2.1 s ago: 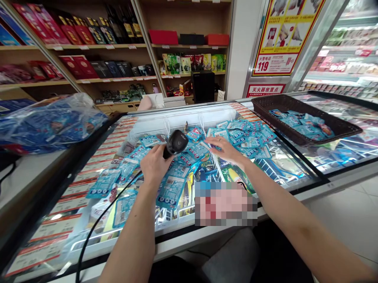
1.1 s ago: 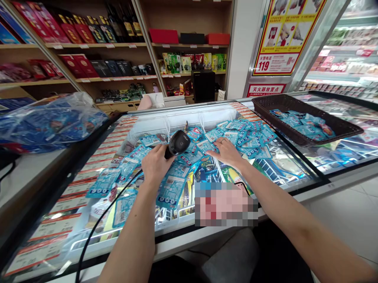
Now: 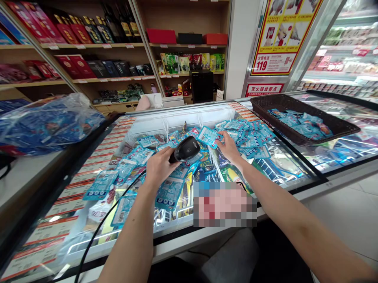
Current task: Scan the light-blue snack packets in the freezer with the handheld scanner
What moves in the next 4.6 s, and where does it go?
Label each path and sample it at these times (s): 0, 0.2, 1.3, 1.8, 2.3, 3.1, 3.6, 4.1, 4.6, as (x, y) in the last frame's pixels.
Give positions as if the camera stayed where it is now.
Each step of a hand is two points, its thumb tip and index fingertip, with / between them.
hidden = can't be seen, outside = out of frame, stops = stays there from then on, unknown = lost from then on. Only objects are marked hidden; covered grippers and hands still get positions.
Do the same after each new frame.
black handheld barcode scanner: (185, 149) (186, 149) (186, 151) (183, 148) (179, 146) (170, 142) (170, 142) (172, 143) (179, 146)
light-blue snack packet: (209, 137) (209, 137) (209, 137) (211, 134) (238, 125) (233, 126) stops
light-blue snack packet: hidden hidden hidden hidden (192, 156) (192, 156) (199, 160) (201, 156) (211, 141)
left hand: (180, 160)/(177, 153) (180, 160)/(177, 153) (179, 160)/(177, 155) (178, 159)/(175, 152) (175, 156)/(171, 151) (169, 153)/(162, 148) (170, 153)/(163, 148) (171, 153)/(165, 148) (176, 157)/(171, 151)
right hand: (217, 140)/(217, 134) (217, 140)/(218, 134) (217, 141)/(217, 135) (219, 137)/(220, 129) (239, 126)/(245, 121) (204, 161)/(197, 153) (204, 165)/(203, 157) (205, 161)/(205, 148) (217, 139)/(217, 134)

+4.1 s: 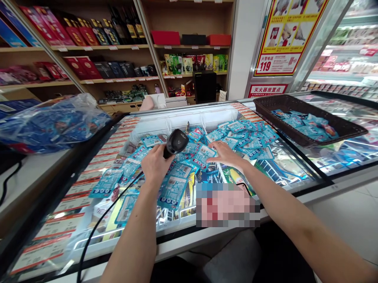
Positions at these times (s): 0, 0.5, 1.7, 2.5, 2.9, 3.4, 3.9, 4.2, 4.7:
black handheld barcode scanner: (175, 143) (182, 145) (191, 152) (181, 145) (173, 142) (171, 141) (172, 142) (176, 143) (180, 145)
light-blue snack packet: (204, 156) (214, 141) (214, 142) (242, 122) (243, 125) stops
light-blue snack packet: hidden hidden hidden hidden (192, 148) (192, 148) (197, 149) (199, 149) (208, 143)
left hand: (174, 153)/(169, 147) (179, 156)/(175, 150) (184, 161)/(182, 155) (177, 156)/(173, 149) (172, 153)/(165, 147) (170, 152)/(164, 148) (171, 153)/(165, 147) (173, 155)/(169, 148) (177, 155)/(172, 149)
right hand: (208, 161)/(208, 148) (220, 139)/(220, 135) (221, 138)/(218, 135) (240, 130)/(245, 119) (237, 131)/(242, 123) (206, 156)/(198, 147) (206, 153)/(206, 150) (204, 155)/(205, 141) (212, 149)/(213, 137)

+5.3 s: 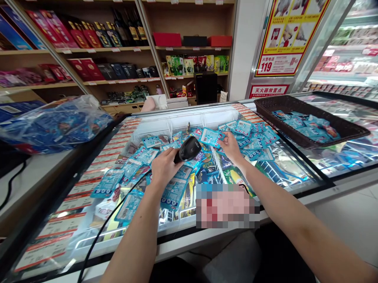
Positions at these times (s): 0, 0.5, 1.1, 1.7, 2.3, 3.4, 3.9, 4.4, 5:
black handheld barcode scanner: (188, 149) (190, 150) (190, 150) (185, 148) (185, 149) (154, 147) (164, 149) (171, 143) (179, 143)
light-blue snack packet: (211, 138) (211, 138) (211, 138) (220, 129) (236, 130) hidden hidden hidden hidden
light-blue snack packet: hidden hidden hidden hidden hidden (181, 175) (189, 177) (201, 170) (203, 159)
left hand: (182, 160)/(180, 152) (184, 160)/(182, 153) (184, 160)/(182, 153) (181, 158)/(178, 151) (181, 158)/(177, 151) (158, 157)/(148, 157) (163, 160)/(157, 155) (170, 154)/(163, 149) (177, 154)/(171, 148)
right hand: (218, 141)/(220, 135) (218, 141)/(221, 137) (218, 141)/(221, 137) (230, 134)/(232, 124) (247, 130)/(245, 125) (201, 180)/(188, 171) (202, 176)/(197, 175) (206, 170)/(203, 156) (206, 169)/(205, 148)

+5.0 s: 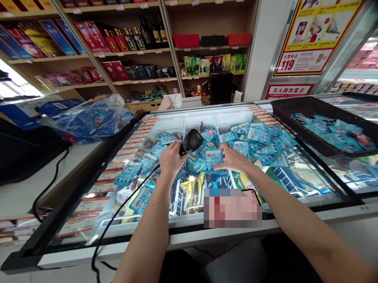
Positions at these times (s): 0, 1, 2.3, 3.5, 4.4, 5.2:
black handheld barcode scanner: (191, 141) (203, 150) (194, 144) (195, 146) (198, 147) (202, 150)
light-blue snack packet: (214, 159) (224, 142) (253, 130) hidden hidden hidden
light-blue snack packet: hidden hidden (211, 152) (214, 150) (219, 147) (222, 139)
left hand: (189, 152)/(184, 146) (196, 159)/(195, 153) (191, 153)/(186, 148) (192, 155)/(187, 150) (195, 156)/(190, 151) (197, 158)/(194, 153)
right hand: (215, 169)/(216, 148) (232, 141)/(229, 135) (250, 135)/(254, 128) (219, 158)/(216, 155) (221, 149)/(223, 139) (229, 141)/(233, 138)

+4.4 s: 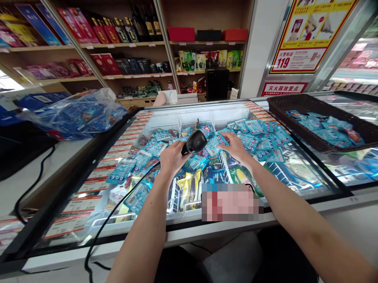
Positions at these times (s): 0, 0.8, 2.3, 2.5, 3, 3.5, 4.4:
black handheld barcode scanner: (195, 143) (199, 146) (199, 145) (199, 145) (199, 146) (197, 143) (140, 154)
light-blue snack packet: (216, 143) (219, 135) (222, 131) (229, 130) (232, 133) hidden hidden
left hand: (192, 152)/(187, 147) (194, 154)/(191, 149) (194, 154)/(191, 148) (194, 154)/(191, 148) (194, 154)/(192, 146) (192, 153)/(189, 146) (135, 167)/(129, 158)
right hand: (218, 145)/(220, 135) (226, 136)/(230, 134) (231, 133)/(235, 124) (237, 131)/(235, 127) (236, 136)/(240, 130) (225, 142)/(230, 135) (190, 160)/(190, 146)

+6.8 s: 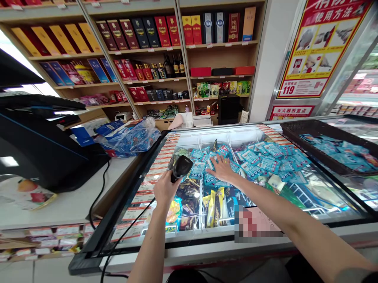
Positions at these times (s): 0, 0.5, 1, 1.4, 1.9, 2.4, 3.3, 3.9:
black handheld barcode scanner: (181, 168) (178, 166) (191, 165) (205, 162) (217, 162) (231, 162) (233, 163) (227, 160)
bunch of light-blue snack packets: (215, 171) (207, 164) (214, 171) (221, 171) stops
light-blue snack packet: hidden hidden hidden (235, 169) (242, 162) (250, 156) (248, 155) (260, 150)
left hand: (181, 177)/(175, 173) (178, 175)/(172, 172) (189, 174)/(184, 171) (204, 170)/(198, 167) (216, 170)/(210, 166) (229, 169)/(224, 164) (229, 170)/(226, 164) (224, 168)/(220, 162)
right hand: (207, 170)/(211, 158) (188, 165)/(191, 154) (204, 164)/(207, 158) (237, 174)/(232, 163) (246, 164)/(244, 156) (257, 157)/(254, 150) (256, 157)/(253, 151) (265, 153)/(263, 148)

